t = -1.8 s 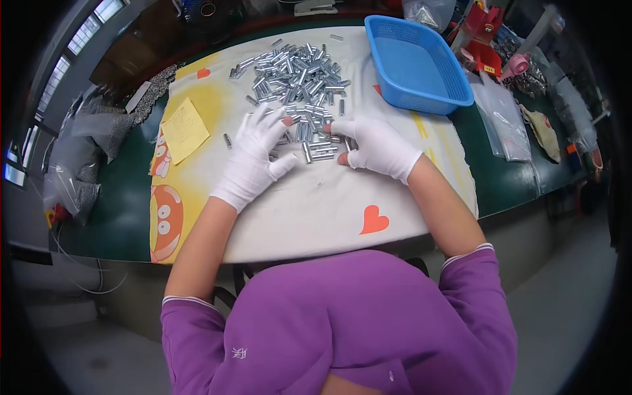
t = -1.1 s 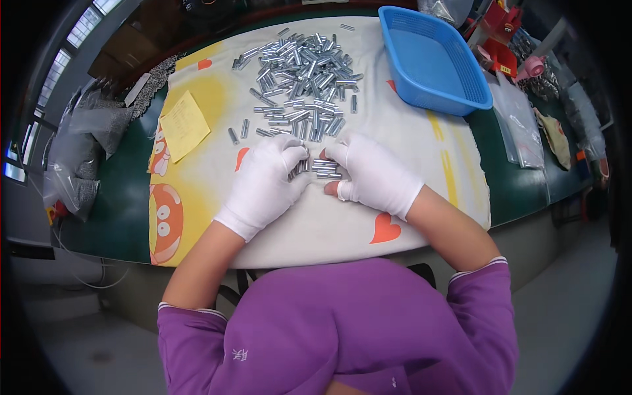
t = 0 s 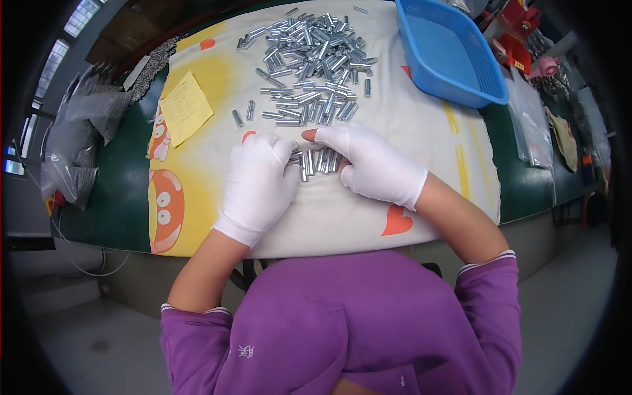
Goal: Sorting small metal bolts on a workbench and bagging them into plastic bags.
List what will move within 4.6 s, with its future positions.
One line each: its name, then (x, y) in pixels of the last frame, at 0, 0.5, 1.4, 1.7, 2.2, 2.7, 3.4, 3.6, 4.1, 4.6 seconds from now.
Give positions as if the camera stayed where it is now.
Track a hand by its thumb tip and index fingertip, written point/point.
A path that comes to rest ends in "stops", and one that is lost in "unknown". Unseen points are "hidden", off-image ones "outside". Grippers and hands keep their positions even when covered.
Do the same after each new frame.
first bunch of silver metal bolts: (316, 162) (312, 171) (309, 179) (309, 182) (307, 181) (308, 182) (317, 189) (308, 190) (266, 184) (301, 188)
left hand: (284, 167)/(290, 148) (284, 194)/(285, 177) (257, 193)/(250, 186) (288, 200)/(272, 191) (256, 206)/(248, 199) (281, 203)/(269, 183) (228, 189)/(222, 176) (198, 182)/(193, 176) (193, 172)/(190, 171) (206, 179)/(202, 177)
right hand: (350, 163)/(308, 139) (337, 160)/(292, 146) (318, 118)/(279, 138) (323, 113)/(278, 142) (302, 115)/(263, 148) (310, 102)/(264, 143) (374, 222)/(351, 190) (360, 230)/(333, 191) (292, 239)/(252, 194) (342, 240)/(322, 195)

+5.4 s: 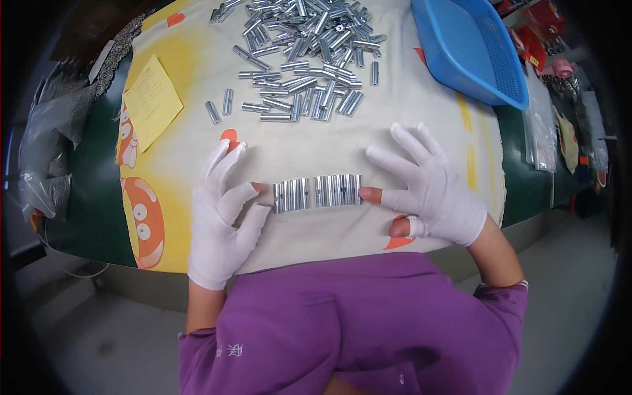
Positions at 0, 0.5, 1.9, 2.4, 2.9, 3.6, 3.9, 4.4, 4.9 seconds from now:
first bunch of silver metal bolts: (318, 192) (306, 192) (296, 192) (313, 193) (263, 193) (248, 196) (275, 191) (276, 191) (271, 191)
left hand: (255, 204)/(255, 190) (195, 178)/(187, 171) (251, 190)/(239, 193) (271, 203)/(269, 194) (215, 170)/(208, 159) (192, 169)/(190, 154) (226, 184)/(228, 176) (218, 187)/(225, 180) (218, 184)/(226, 177)
right hand: (386, 246)/(375, 194) (365, 228)/(332, 194) (372, 231)/(334, 190) (386, 233)/(361, 186) (317, 248)/(276, 186) (293, 250)/(245, 195) (349, 180)/(325, 177) (337, 183)/(317, 186) (321, 183)/(307, 176)

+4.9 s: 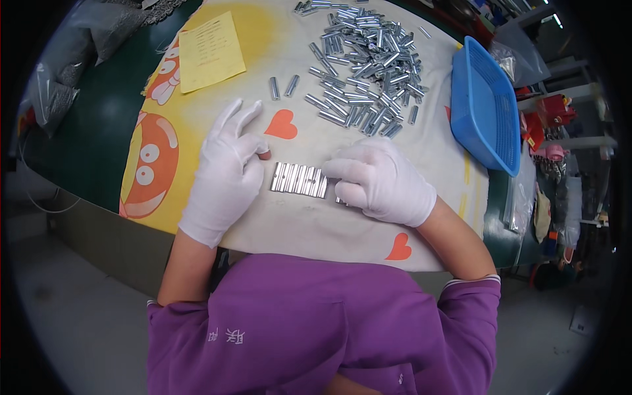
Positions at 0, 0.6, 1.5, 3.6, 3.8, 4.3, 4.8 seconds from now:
first bunch of silver metal bolts: (301, 181) (308, 181) (306, 187) (259, 166) stops
second bunch of silver metal bolts: (373, 119) (363, 121) (385, 190) (379, 189) (369, 193) (357, 206) (358, 206)
left hand: (246, 158)/(257, 154) (284, 175)/(299, 156) (320, 200)/(329, 188) (329, 202)/(350, 188) (333, 195)/(336, 170) (315, 207)/(330, 177) (325, 217)/(368, 172)
right hand: (346, 188)/(338, 178) (389, 128)/(358, 110) (405, 186)/(372, 175) (403, 188)/(383, 172) (396, 195)/(368, 171) (394, 220)/(367, 179) (368, 233)/(377, 180)

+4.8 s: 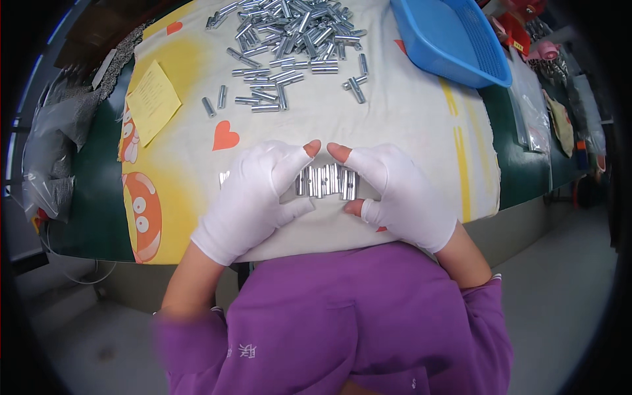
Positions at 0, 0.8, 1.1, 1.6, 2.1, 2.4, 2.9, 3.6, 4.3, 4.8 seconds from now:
first bunch of silver metal bolts: (225, 179) (225, 179) (253, 180) (235, 173) (231, 182) (231, 182) (231, 182) (234, 180) (239, 188) (239, 186)
second bunch of silver metal bolts: (327, 182) (320, 178) (315, 180) (299, 177) (333, 177) (340, 178) (324, 180) (280, 173) (293, 179) (295, 180)
left hand: (302, 203)/(320, 143) (301, 210)/(309, 136) (232, 196)/(209, 150) (263, 221)/(261, 200) (306, 234)/(312, 212) (287, 222)/(300, 185) (179, 190)/(175, 174) (211, 189)/(187, 168) (193, 183)/(204, 186) (192, 184)/(204, 187)
right hand: (354, 206)/(332, 148) (343, 208)/(328, 151) (358, 242)/(350, 186) (316, 248)/(298, 191) (368, 241)/(358, 189) (387, 232)/(381, 183) (357, 238)/(345, 187) (278, 180)/(235, 140) (203, 111)/(184, 158) (268, 81)/(218, 140)

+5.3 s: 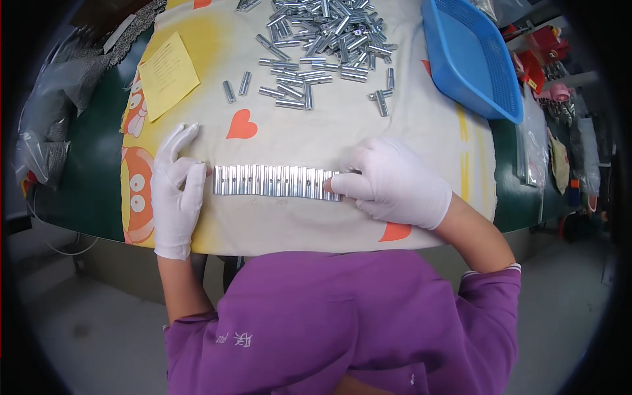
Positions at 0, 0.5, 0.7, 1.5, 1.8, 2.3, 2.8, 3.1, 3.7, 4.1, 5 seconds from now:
first bunch of silver metal bolts: (249, 180) (245, 181) (244, 180) (245, 180) (245, 179) (246, 179) (246, 179) (245, 179) (243, 179) (245, 178) (233, 180)
second bunch of silver metal bolts: (313, 184) (300, 182) (298, 182) (314, 183) (311, 181) (301, 181) (301, 180) (295, 181) (290, 185) (286, 188) (266, 189)
right hand: (358, 190)/(340, 188) (329, 192)/(335, 182) (327, 193)/(334, 184) (353, 179)/(344, 180) (348, 181)/(339, 181) (334, 188)/(322, 188) (330, 178)/(308, 181) (319, 181)/(318, 176) (295, 187)/(292, 183) (293, 180)/(278, 181) (264, 180)/(254, 178)

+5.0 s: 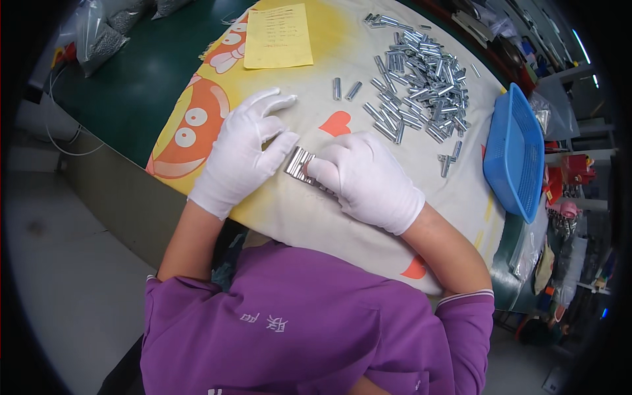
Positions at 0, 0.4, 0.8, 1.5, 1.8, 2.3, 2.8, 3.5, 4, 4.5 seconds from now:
first bunch of silver metal bolts: (300, 166) (294, 168) (311, 176) (324, 174) (327, 175) (326, 174) (336, 180) (319, 170) stops
second bunch of silver metal bolts: (326, 189) (356, 204) (378, 216) (373, 203) (373, 204) (365, 200) (373, 206) hidden hidden hidden
silver metal bolt: hidden hidden hidden hidden hidden (447, 160) (434, 172) (418, 185) stops
silver metal bolt: hidden hidden hidden hidden hidden (448, 170) (439, 175) (428, 182) (435, 172) (425, 189)
silver metal bolt: (456, 150) (456, 150) (456, 150) (456, 150) (456, 150) (456, 150) (456, 150) (456, 150) (447, 154) (436, 188)
left hand: (292, 139)/(280, 138) (284, 127)/(279, 128) (282, 127)/(278, 128) (297, 171)/(299, 153) (297, 175)/(295, 155) (298, 174)/(298, 152) (310, 182)/(316, 163) (378, 232)/(388, 221) stops
right hand: (329, 180)/(322, 174) (312, 173)/(313, 164) (328, 172)/(306, 161) (398, 212)/(381, 196) (396, 210)/(378, 193) (377, 210)/(365, 190) (431, 187)/(431, 158) (435, 190)/(427, 173) (451, 159)/(450, 152) (437, 195)/(435, 185)

